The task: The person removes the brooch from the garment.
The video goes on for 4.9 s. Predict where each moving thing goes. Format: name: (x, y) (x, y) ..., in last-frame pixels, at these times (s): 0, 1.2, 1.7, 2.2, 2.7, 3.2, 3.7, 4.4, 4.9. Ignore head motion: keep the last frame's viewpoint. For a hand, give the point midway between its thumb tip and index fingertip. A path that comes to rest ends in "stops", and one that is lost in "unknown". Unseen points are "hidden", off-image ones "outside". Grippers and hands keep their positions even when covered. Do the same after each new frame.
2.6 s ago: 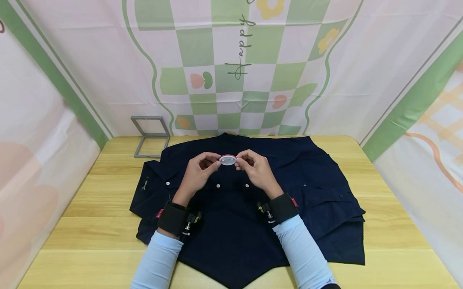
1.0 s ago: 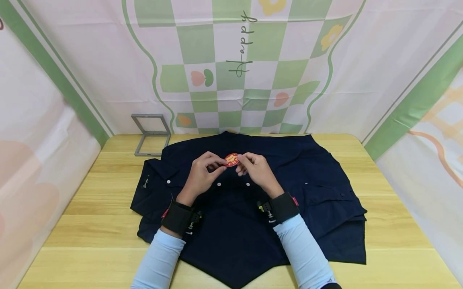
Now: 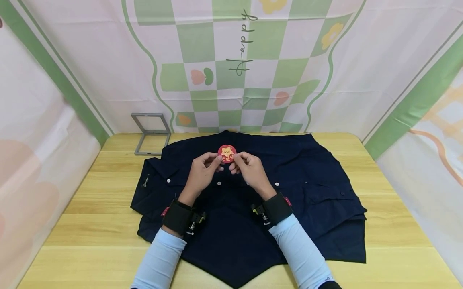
round red star brooch: (227, 153) (212, 151) (186, 152) (163, 149) (150, 141) (147, 136) (148, 139) (151, 143) (152, 143)
left hand: (230, 156) (215, 152) (190, 154) (167, 151) (153, 140) (150, 137) (152, 140) (154, 143) (156, 144)
right hand: (239, 158) (235, 157) (222, 160) (191, 166) (175, 172) (176, 174) (175, 174) (176, 178) (180, 175)

